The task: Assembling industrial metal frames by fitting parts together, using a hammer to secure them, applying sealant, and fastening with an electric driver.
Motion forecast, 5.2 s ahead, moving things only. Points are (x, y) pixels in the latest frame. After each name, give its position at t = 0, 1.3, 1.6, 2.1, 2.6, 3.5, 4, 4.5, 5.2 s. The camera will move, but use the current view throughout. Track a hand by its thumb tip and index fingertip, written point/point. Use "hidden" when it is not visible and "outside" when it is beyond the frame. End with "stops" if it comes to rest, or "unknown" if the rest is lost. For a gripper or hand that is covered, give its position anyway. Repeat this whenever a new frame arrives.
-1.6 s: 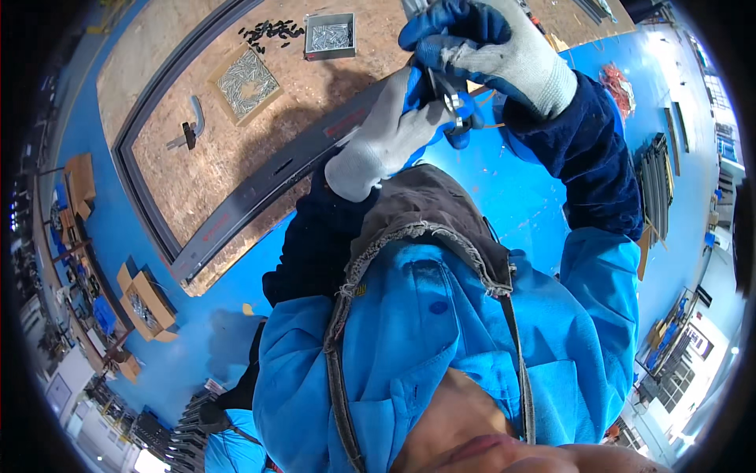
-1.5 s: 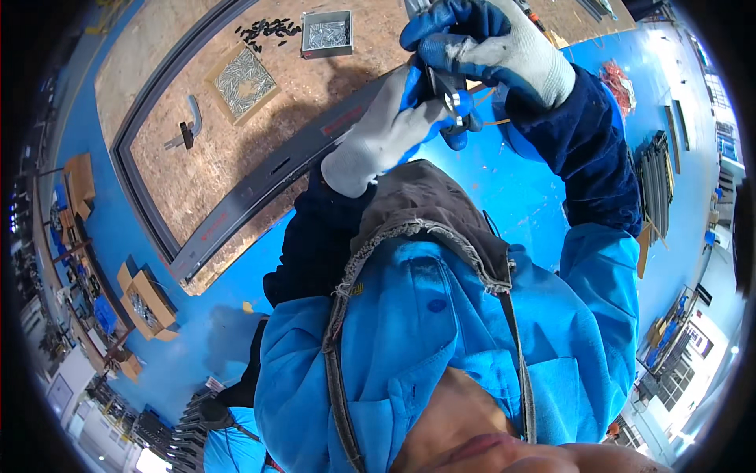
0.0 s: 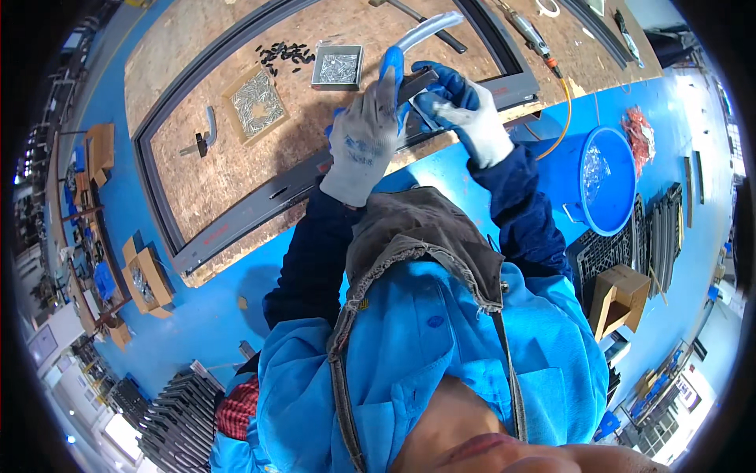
window handle with black base and grey lever: (410, 61) (332, 120) (362, 94) (366, 104) (339, 118) (295, 150) (243, 165) (244, 194) (251, 195)
forked metal plate: (423, 111) hidden hidden hidden hidden hidden (277, 155) (270, 187) hidden
left hand: (399, 109)/(387, 66) (319, 91)/(334, 63) (320, 132)/(306, 72) (341, 160)/(338, 117) (299, 136)/(308, 99) (292, 156)/(298, 152) (248, 175)/(252, 162) (251, 210)/(248, 199) (257, 211)/(253, 199)
right hand: (426, 104)/(422, 77) (322, 124)/(323, 94) (339, 101)/(351, 73) (356, 110)/(368, 85) (341, 140)/(345, 106) (311, 189)/(330, 141) (453, 136)/(465, 129) (458, 133)/(468, 128) (465, 130)/(473, 127)

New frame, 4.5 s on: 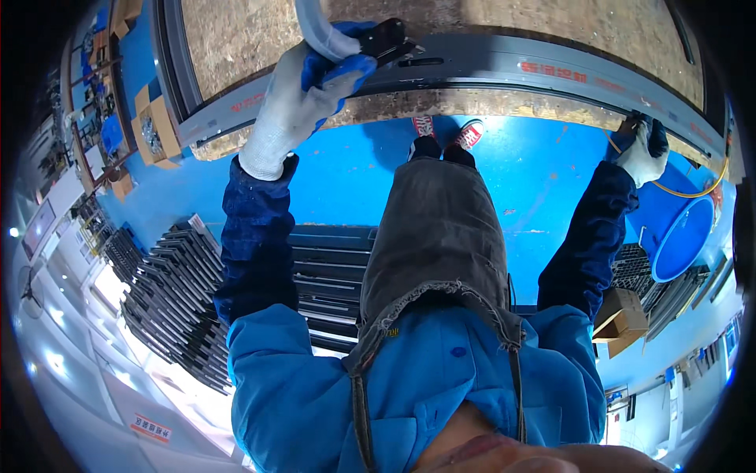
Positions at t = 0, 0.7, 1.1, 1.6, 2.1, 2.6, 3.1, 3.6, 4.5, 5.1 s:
window handle with black base and grey lever: (345, 43) (359, 49) (377, 51) (381, 51) (391, 54) (383, 47) (402, 49) (410, 61) (417, 53) (435, 27)
forked metal plate: (408, 48) hidden hidden hidden hidden hidden hidden hidden hidden (517, 53)
left hand: (353, 76)/(349, 54) (364, 82)/(358, 57) (379, 85)/(376, 52) (384, 89)/(379, 57) (396, 90)/(384, 58) (387, 80)/(378, 55) (383, 79)/(390, 49) (396, 89)/(397, 41) (403, 87)/(400, 64) (411, 56)/(426, 26)
right hand: (641, 124)/(652, 128) (649, 128)/(656, 131) (649, 131)/(655, 134) (648, 129)/(653, 132) (646, 129)/(652, 131) (649, 135)/(663, 135) (474, 82)/(455, 31) (490, 90)/(479, 51) (505, 78)/(493, 37) (525, 80)/(537, 30)

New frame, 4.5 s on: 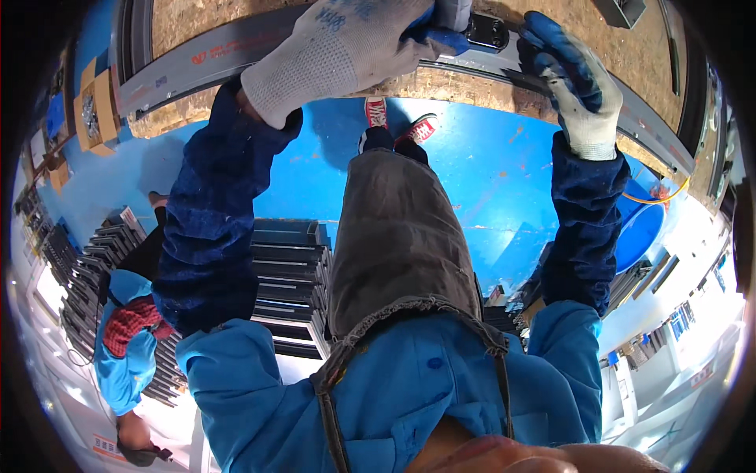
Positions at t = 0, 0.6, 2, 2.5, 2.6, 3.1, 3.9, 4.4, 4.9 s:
window handle with black base and grey lever: (463, 24) (530, 5) hidden (684, 52) (686, 55) (645, 8) hidden hidden hidden
forked metal plate: hidden (598, 62) hidden hidden hidden (686, 97) hidden hidden hidden
left hand: (435, 57)/(436, 30) (505, 23)/outside unknown
right hand: (538, 74)/(537, 33) (600, 89)/(616, 49) unknown

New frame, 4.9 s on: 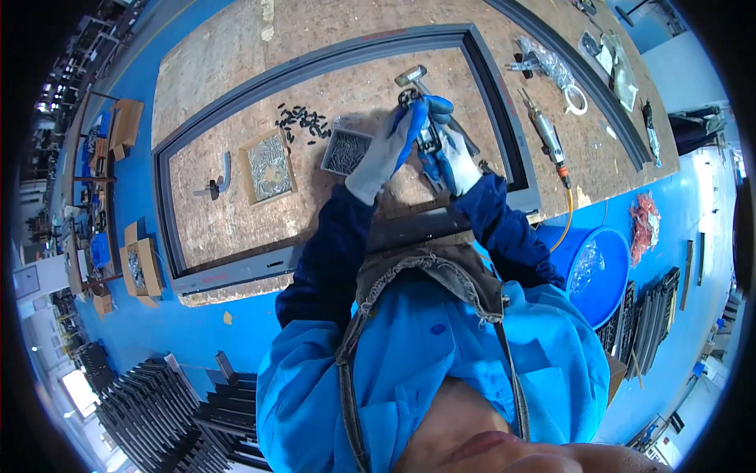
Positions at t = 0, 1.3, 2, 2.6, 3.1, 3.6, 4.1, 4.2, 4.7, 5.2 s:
window handle with black base and grey lever: (421, 128) (422, 156) (435, 153) (432, 148) (427, 151) (413, 161) (426, 157) (426, 158) (427, 158) (408, 155)
forked metal plate: hidden (463, 149) (450, 154) (442, 150) (436, 151) (407, 146) (423, 153) (427, 152) (422, 136) (399, 133)
black handle cover plate: hidden hidden hidden hidden hidden (479, 171) (479, 171) (479, 171) (471, 167) (463, 167)
left hand: (415, 107)/(434, 103) (415, 133)/(428, 123) (430, 149)/(443, 119) (436, 163)/(440, 116) (423, 168)/(437, 133) (378, 135)/(418, 117) (378, 121)/(424, 119) (380, 121)/(426, 119) (381, 120)/(428, 117) (362, 123)/(406, 116)
right hand: (429, 137)/(418, 136) (477, 155)/(474, 134) (474, 176)/(467, 138) (464, 186)/(470, 143) (452, 185)/(465, 147) (509, 125)/(512, 103) (483, 170)/(490, 168) (486, 168)/(494, 167) (476, 172)/(480, 169) (462, 171)/(464, 170)

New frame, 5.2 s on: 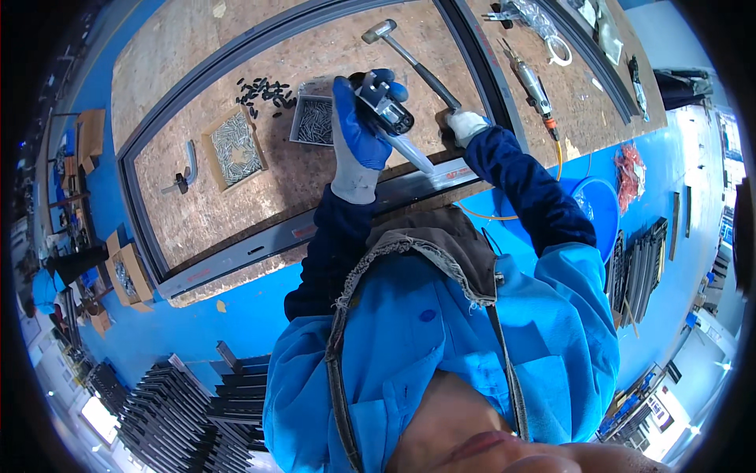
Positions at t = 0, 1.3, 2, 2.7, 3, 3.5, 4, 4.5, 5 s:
window handle with black base and grey lever: (386, 116) (432, 116) (426, 115) (404, 112) (401, 110) (393, 107) (403, 116) (399, 115) (393, 117)
forked metal plate: (373, 92) (437, 116) (445, 131) (407, 127) (418, 130) (385, 125) (406, 134) (405, 137) (405, 154)
black handle cover plate: (446, 123) (463, 52) (421, 69) (416, 61) (406, 54) (381, 64) (383, 74) (374, 69) (387, 67)
left hand: (330, 86)/(380, 72) (386, 84)/(429, 71) (398, 93)/(428, 83) (375, 96)/(404, 74) (373, 103)/(407, 74) (333, 89)/(381, 67) (365, 97)/(399, 75) (370, 106)/(384, 81) (352, 117)/(374, 96)
right hand: (443, 126)/(445, 125) (467, 107)/(464, 78) (443, 113)/(449, 77) (447, 101)/(414, 94) (445, 107)/(417, 91) (424, 136)/(431, 94) (440, 125)/(436, 111) (433, 117)/(433, 93) (417, 134)/(415, 103)

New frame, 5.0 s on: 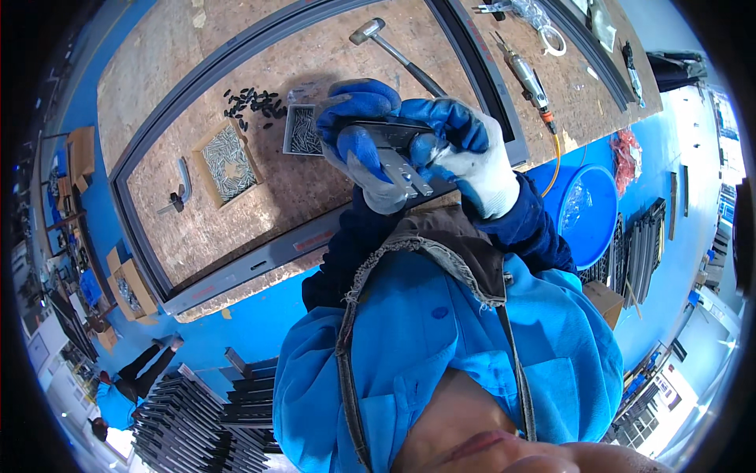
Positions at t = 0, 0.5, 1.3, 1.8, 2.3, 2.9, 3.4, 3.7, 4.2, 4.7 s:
window handle with black base and grey lever: (390, 136) (391, 139) (413, 124) (423, 124) (436, 120) (436, 111) (421, 107) (413, 107) (299, 208) (224, 260)
forked metal plate: (405, 175) (398, 171) (443, 82) (442, 89) (480, 87) (485, 94) (466, 105) (469, 128) (360, 219) hidden
black handle cover plate: (390, 132) (391, 134) (427, 113) (438, 108) (456, 107) (454, 88) (437, 88) (434, 102) (318, 201) hidden
left hand: (346, 139)/(368, 115) (370, 131)/(384, 109) (401, 95)/(411, 78) (414, 91)/(420, 78) (429, 86)/(442, 71) (433, 160)/(429, 97) (393, 130)/(393, 96) (374, 141)/(384, 130) (317, 221)/(316, 201) (225, 276)/(225, 254)
right hand: (416, 152)/(412, 117) (416, 146)/(405, 126) (451, 116)/(431, 115) (421, 138)/(416, 119) (459, 115)/(438, 104) (451, 101)/(434, 100) (453, 106)/(431, 117) (427, 121)/(416, 112) (316, 234)/(315, 189) (389, 218)/(394, 204)

